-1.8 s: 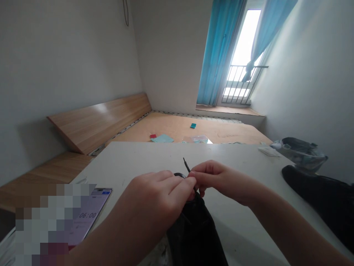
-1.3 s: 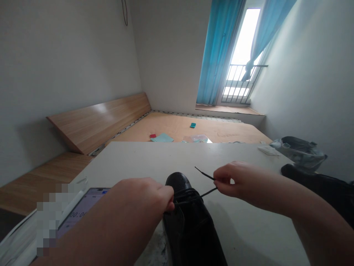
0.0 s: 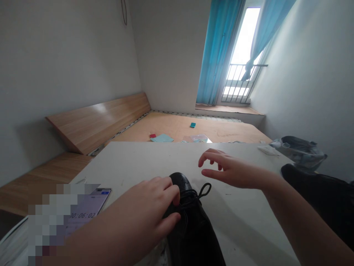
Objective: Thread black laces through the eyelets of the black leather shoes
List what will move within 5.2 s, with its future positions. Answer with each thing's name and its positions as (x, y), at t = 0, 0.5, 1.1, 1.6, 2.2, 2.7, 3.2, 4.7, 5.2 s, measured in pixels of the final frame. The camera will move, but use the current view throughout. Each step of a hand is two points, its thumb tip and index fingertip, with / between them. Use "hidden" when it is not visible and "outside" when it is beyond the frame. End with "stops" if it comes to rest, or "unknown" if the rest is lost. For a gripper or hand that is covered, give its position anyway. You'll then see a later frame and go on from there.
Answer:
black shoelace: (195, 198) (192, 201) (192, 201) (191, 202) (191, 200) (195, 201) (194, 200) (191, 199) (188, 203)
left hand: (175, 214)/(177, 211) (184, 192)/(178, 209) (186, 205)/(168, 221) (179, 207)/(161, 223) (168, 222)/(168, 227) (190, 203)/(191, 210) (188, 203)/(190, 214) (185, 201)/(187, 204) (166, 208)/(165, 216)
right hand: (201, 172)/(200, 170) (196, 198)/(206, 201) (199, 204)/(207, 208) (200, 196)/(211, 208) (209, 188)/(194, 184) (189, 206)/(195, 213) (187, 210)/(198, 211) (191, 206)/(196, 209) (212, 204)/(213, 215)

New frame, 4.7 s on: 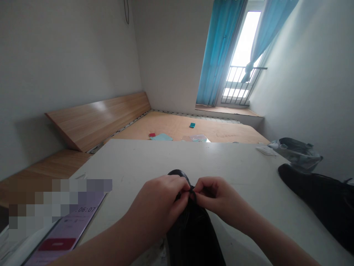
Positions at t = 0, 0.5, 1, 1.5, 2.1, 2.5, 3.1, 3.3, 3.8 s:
black leather shoe: (192, 225) (192, 225) (192, 225) (192, 225) (192, 225) (192, 225) (192, 225) (192, 225) (199, 222)
left hand: (185, 193)/(187, 197) (166, 200)/(166, 208) (158, 204)/(156, 213) (180, 199)/(182, 203) (168, 202)/(175, 207) (192, 202)/(187, 204) (186, 195)/(181, 202) (183, 202)/(178, 204) (190, 210)/(185, 221)
right hand: (191, 198)/(196, 202) (211, 197)/(212, 207) (226, 204)/(228, 211) (204, 207)/(191, 202) (201, 204)/(192, 194) (195, 193)/(195, 197) (201, 183)/(198, 191) (197, 189)/(197, 192) (198, 182)/(202, 194)

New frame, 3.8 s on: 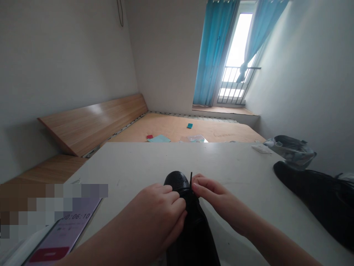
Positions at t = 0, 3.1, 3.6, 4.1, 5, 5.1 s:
black leather shoe: (192, 225) (277, 175) stops
black leather shoe: (317, 197) hidden hidden (156, 225) (161, 223) (164, 222)
black shoelace: (189, 192) (268, 154) stops
black shoelace: (340, 180) hidden hidden (170, 191) (190, 193) (192, 194)

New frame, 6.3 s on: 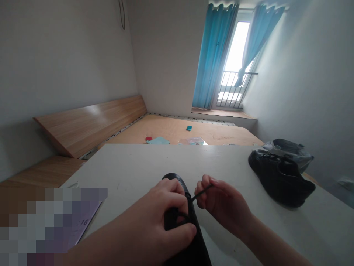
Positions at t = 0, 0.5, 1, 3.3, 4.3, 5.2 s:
black leather shoe: (187, 225) (174, 228) (177, 225) (173, 223) (176, 227) (176, 227)
black shoelace: (198, 195) (170, 226) (180, 201) (152, 234) (167, 183) (172, 192)
left hand: (190, 224)/(180, 229) (170, 178)/(159, 218) (177, 197)/(175, 213) (171, 202)/(169, 207) (152, 158)/(163, 164) (154, 159)/(167, 177)
right hand: (208, 179)/(208, 193) (186, 240)/(178, 233) (185, 231)/(185, 230) (171, 228)/(153, 234) (179, 179)/(180, 177) (197, 173)/(181, 177)

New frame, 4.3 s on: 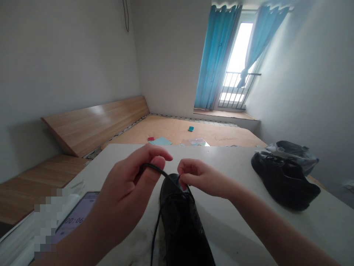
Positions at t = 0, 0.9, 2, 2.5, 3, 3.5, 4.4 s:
black leather shoe: (184, 225) (184, 225) (176, 204) (183, 226) stops
black shoelace: (173, 183) (177, 192) (178, 198) (184, 194) (187, 181) (184, 153) (202, 178)
left hand: (160, 159)/(170, 165) (163, 160)/(174, 177) (177, 192)/(180, 199) (183, 190)/(178, 199) (165, 194)/(163, 197) (161, 158)/(152, 178) (178, 179)/(192, 171)
right hand: (183, 180)/(184, 178) (202, 174)/(186, 178) outside (185, 186)/(180, 192) (197, 187)/(203, 189) (211, 156)/(218, 167) (193, 169)/(195, 179)

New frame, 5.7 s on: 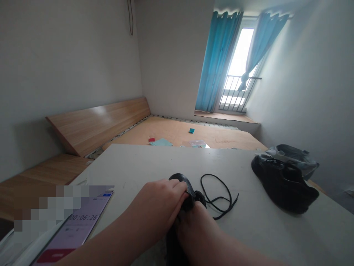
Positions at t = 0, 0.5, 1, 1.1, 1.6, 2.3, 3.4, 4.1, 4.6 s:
black leather shoe: (178, 222) (176, 225) (191, 242) (191, 227) (191, 235) (172, 243) stops
black shoelace: (218, 198) (218, 198) (218, 198) (218, 198) (218, 198) (218, 198) (218, 198) (218, 198) (218, 207)
black insole: hidden hidden (195, 183) (201, 159) (194, 197) (194, 211) (194, 218) stops
left hand: (183, 193)/(182, 202) (184, 193)/(184, 200) (186, 228)/(198, 204) (186, 239)/(199, 204) (182, 226)/(193, 212) (178, 176)/(168, 194) (182, 204)/(184, 211) (184, 208)/(189, 210) (184, 208)/(189, 211)

